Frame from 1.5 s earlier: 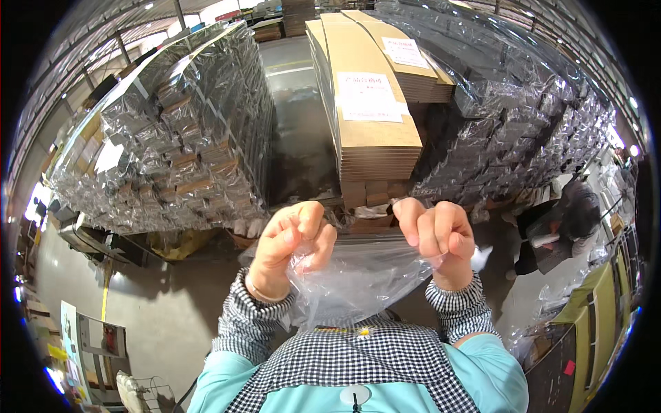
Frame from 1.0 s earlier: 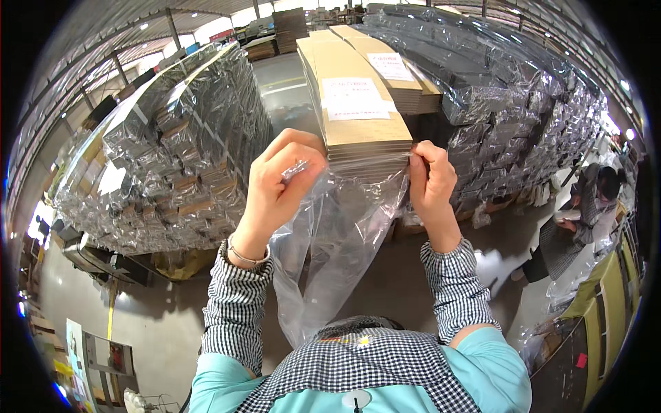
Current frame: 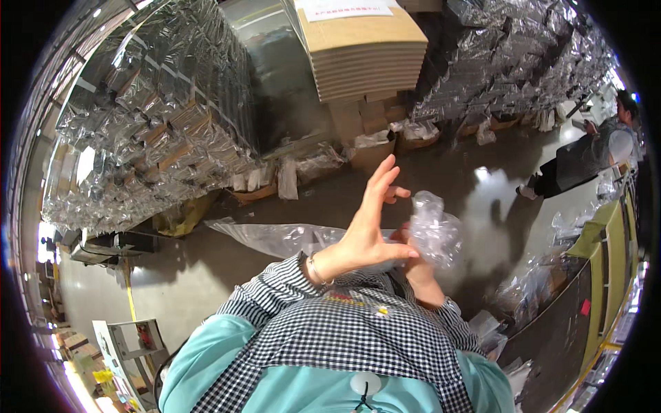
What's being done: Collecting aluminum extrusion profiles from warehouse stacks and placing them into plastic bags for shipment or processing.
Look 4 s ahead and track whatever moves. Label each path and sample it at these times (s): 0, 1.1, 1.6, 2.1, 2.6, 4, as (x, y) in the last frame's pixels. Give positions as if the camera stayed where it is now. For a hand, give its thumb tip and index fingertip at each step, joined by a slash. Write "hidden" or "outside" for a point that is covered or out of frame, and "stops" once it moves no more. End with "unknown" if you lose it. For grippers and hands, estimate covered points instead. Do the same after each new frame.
single clear plastic bag: (398, 240) (439, 369) (436, 408) outside outside outside
left hand: (417, 257)/(404, 174) (446, 374)/(448, 370) (434, 411)/(438, 410) outside outside outside
right hand: (390, 242)/(411, 206) (404, 389)/(410, 394) outside outside outside outside

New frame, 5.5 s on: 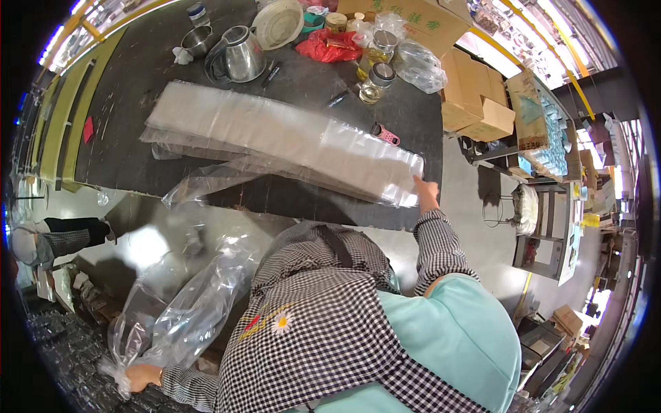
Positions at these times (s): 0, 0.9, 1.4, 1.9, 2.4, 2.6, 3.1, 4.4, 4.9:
stack of long clear plastic bags: (284, 136) (181, 274) (204, 363) outside outside outside outside outside outside
left hand: (114, 361)/(110, 359) (232, 317)/(193, 336) (272, 372)/(258, 370) outside outside outside outside outside outside
right hand: (414, 177)/(427, 184) (285, 317)/(265, 319) (277, 399)/(261, 412) (265, 387)/(245, 388) (353, 402)/(329, 412) (402, 393)/(375, 412) (417, 403)/(410, 412) (398, 412)/(406, 408) (424, 374)/(425, 378)

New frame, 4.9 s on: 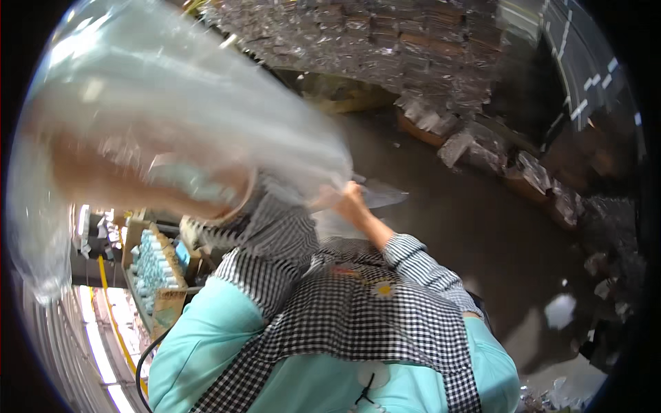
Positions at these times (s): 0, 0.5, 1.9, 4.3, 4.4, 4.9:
stack of long clear plastic bags: (186, 103) (300, 221) (431, 105) (423, 111) stops
left hand: (109, 115)/(116, 105) (219, 213)/(226, 217) (389, 128)/(391, 126) (392, 139)/(394, 132) stops
right hand: (326, 196)/(326, 181) (389, 141)/(383, 139) (443, 68)/(447, 60) (424, 115)/(420, 110) (423, 113)/(418, 109) (426, 108)/(428, 98)

